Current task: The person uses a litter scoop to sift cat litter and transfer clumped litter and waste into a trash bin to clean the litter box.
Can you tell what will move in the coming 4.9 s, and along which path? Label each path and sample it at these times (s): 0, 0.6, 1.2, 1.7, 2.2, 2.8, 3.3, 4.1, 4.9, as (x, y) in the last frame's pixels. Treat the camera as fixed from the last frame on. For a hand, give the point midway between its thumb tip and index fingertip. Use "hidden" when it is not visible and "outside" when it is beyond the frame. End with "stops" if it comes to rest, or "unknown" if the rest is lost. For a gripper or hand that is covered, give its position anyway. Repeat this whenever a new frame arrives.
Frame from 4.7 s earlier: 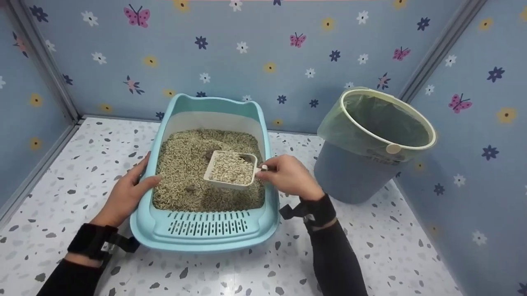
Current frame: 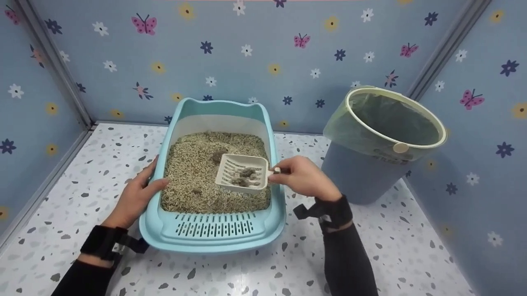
white slotted litter scoop: (244, 173) (244, 177) (245, 181) (247, 181) (247, 179) (251, 165) (279, 136) (361, 102) (389, 104)
bunch of small gray-brown waste clumps: (245, 177) (247, 181) (249, 185) (251, 185) (250, 182) (255, 170) (283, 142) (364, 106) (390, 111)

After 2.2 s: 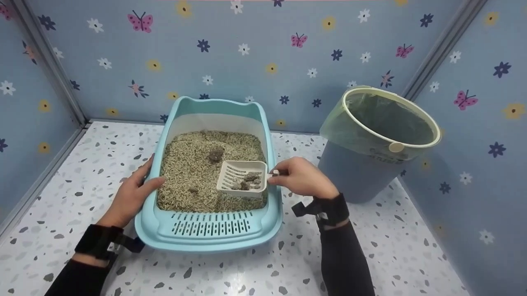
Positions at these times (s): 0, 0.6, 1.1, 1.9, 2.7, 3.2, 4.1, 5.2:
white slotted litter scoop: (244, 178) (248, 164) (276, 135) (357, 102) (385, 104) (383, 107) (380, 114) (268, 123)
bunch of small gray-brown waste clumps: (247, 181) (252, 169) (280, 141) (361, 106) (386, 111) (385, 114) hidden hidden
right hand: (264, 178) (271, 169) (297, 147) (376, 119) (397, 119) (403, 123) (406, 120) (291, 132)

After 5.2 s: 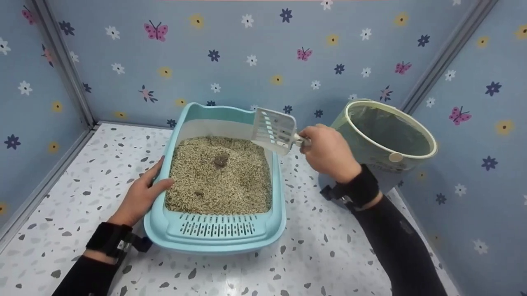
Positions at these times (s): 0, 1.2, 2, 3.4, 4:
white slotted litter scoop: (275, 131) (223, 137) (211, 165) (231, 144) (219, 168)
large brown litter clump: (221, 160) (221, 160) (210, 174) (201, 189) (201, 189)
right hand: (296, 140) (239, 133) (228, 157) (244, 143) (235, 164)

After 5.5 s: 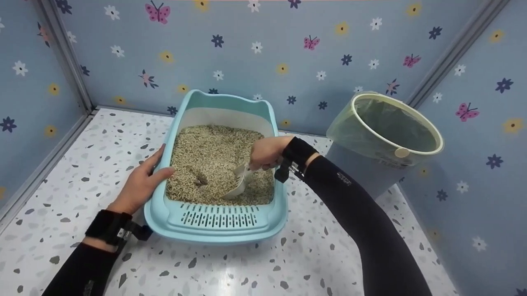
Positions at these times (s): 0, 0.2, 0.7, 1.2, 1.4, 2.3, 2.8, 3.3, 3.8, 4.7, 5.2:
white slotted litter scoop: (236, 183) (232, 183) (221, 184) (208, 183) (205, 183) (201, 181) (200, 180) (197, 176) (193, 167) (211, 147) (231, 149)
large brown litter clump: (201, 178) (201, 178) (198, 176) (195, 175) (196, 174) (199, 177) (199, 176) (200, 171) (203, 164) (226, 149) (246, 151)
right hand: (252, 164) (245, 168) (234, 174) (220, 178) (217, 177) (212, 174) (213, 172) (213, 168) (214, 164) (233, 153) (251, 157)

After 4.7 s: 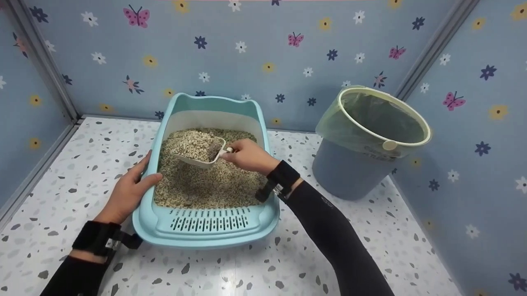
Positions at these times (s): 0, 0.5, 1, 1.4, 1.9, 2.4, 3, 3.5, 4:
white slotted litter scoop: (198, 150) (218, 152) (230, 158) (233, 158) (233, 158) (229, 161) (227, 163) (236, 164) (233, 163)
large brown litter clump: (213, 151) (233, 152) (245, 159) (248, 158) (248, 158) (245, 161) (243, 162) (253, 162) (248, 163)
right hand: (221, 155) (239, 158) (248, 163) (252, 164) stops

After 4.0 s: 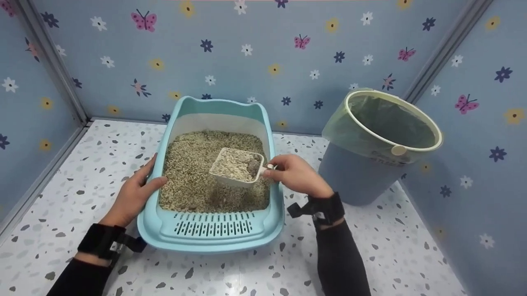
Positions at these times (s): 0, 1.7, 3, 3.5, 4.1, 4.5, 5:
white slotted litter scoop: (238, 167) (235, 170) (236, 168) (244, 167) (244, 170) (245, 176) (234, 171)
large brown litter clump: (253, 167) (246, 171) (244, 171) (242, 167) (246, 171) (249, 175) (237, 170)

